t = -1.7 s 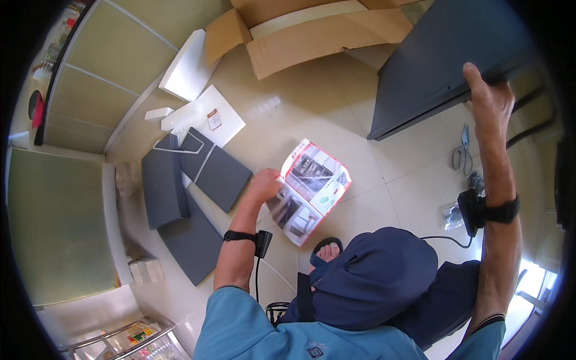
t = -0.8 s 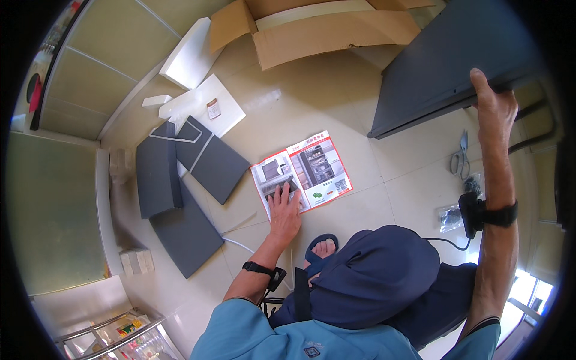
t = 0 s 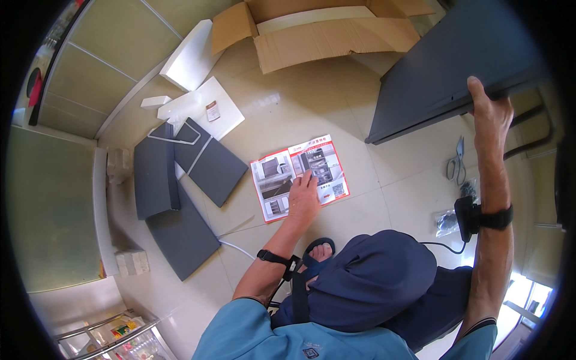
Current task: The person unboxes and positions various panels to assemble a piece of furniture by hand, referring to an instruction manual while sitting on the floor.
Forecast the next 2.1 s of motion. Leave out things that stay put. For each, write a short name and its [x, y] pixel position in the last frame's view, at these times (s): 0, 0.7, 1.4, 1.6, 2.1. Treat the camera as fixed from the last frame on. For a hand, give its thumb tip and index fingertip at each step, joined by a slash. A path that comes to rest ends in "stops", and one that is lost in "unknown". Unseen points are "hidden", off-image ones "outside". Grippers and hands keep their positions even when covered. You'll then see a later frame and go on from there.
left hand: [316, 194]/[315, 178] [324, 189]/[330, 165] [336, 191]/[323, 167] [335, 200]/[323, 176] [327, 222]/[322, 204]

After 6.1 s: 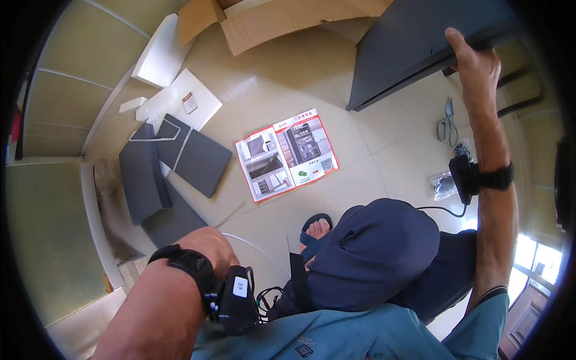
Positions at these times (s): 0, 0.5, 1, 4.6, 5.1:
dark gray box-shaped panel: [142, 176] [142, 176] [142, 176] [139, 181] [132, 170]
right hand: [452, 31]/[462, 35] [445, 37]/[454, 39] [451, 41]/[465, 48] unknown

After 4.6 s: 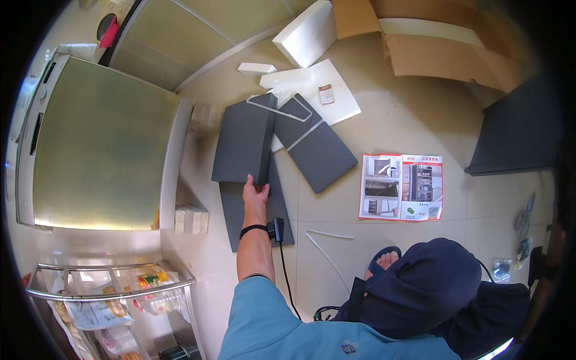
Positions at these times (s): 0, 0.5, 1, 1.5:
dark gray box-shaped panel: [244, 141] [247, 127] [250, 134] [243, 139]
left hand: [248, 175]/[253, 177] [243, 154]/[245, 162] [251, 171]/[255, 174] [282, 162]/[273, 163]

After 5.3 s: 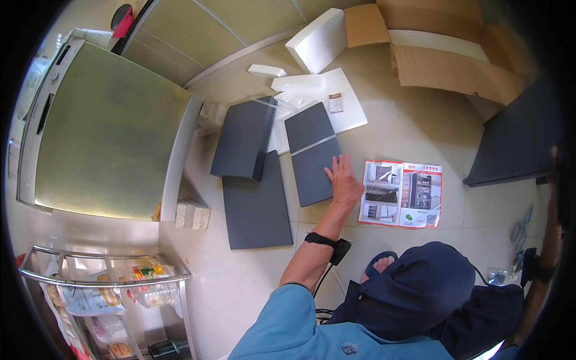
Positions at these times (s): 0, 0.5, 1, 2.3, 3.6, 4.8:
strapped bundle of dark gray panels: [315, 153] [318, 144] stops

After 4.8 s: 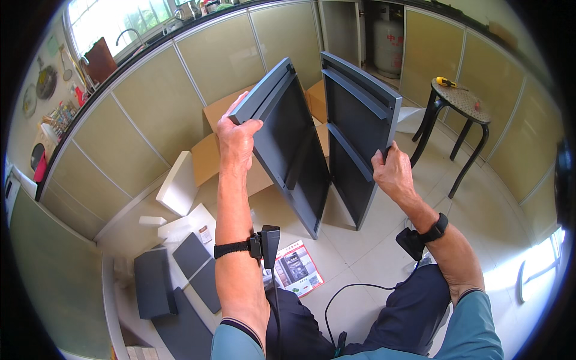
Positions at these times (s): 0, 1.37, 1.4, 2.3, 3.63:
large dark gray side panel with rails: [290, 147] [261, 193] [262, 193] [286, 157] [297, 245]
large dark gray side panel with rails: [356, 139] [333, 157] [333, 157] [342, 145] [363, 145]
left hand: [258, 123]/[250, 97] [248, 144]/[243, 121] [249, 142]/[244, 120] [265, 126]/[261, 94] [281, 161]/[258, 141]
right hand: [378, 153]/[384, 150] [364, 170]/[371, 177] [365, 169]/[372, 175] [363, 157]/[369, 155] [383, 156]/[395, 151]

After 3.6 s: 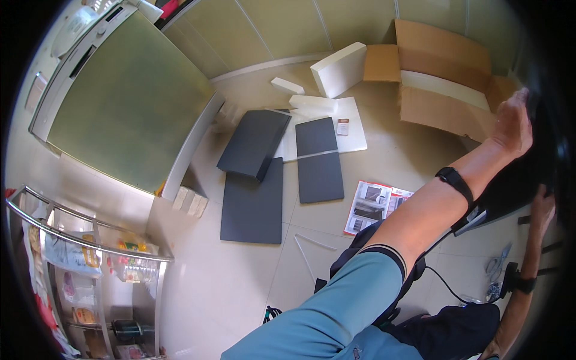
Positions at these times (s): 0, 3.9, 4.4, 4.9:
large dark gray side panel with rails: [493, 191] [226, 206] [224, 208] [224, 215]
large dark gray side panel with rails: [538, 162] hidden hidden [497, 155]
left hand: [530, 120]/[522, 90] [208, 187]/[204, 190] [206, 186]/[202, 192] [204, 198]/[201, 192]

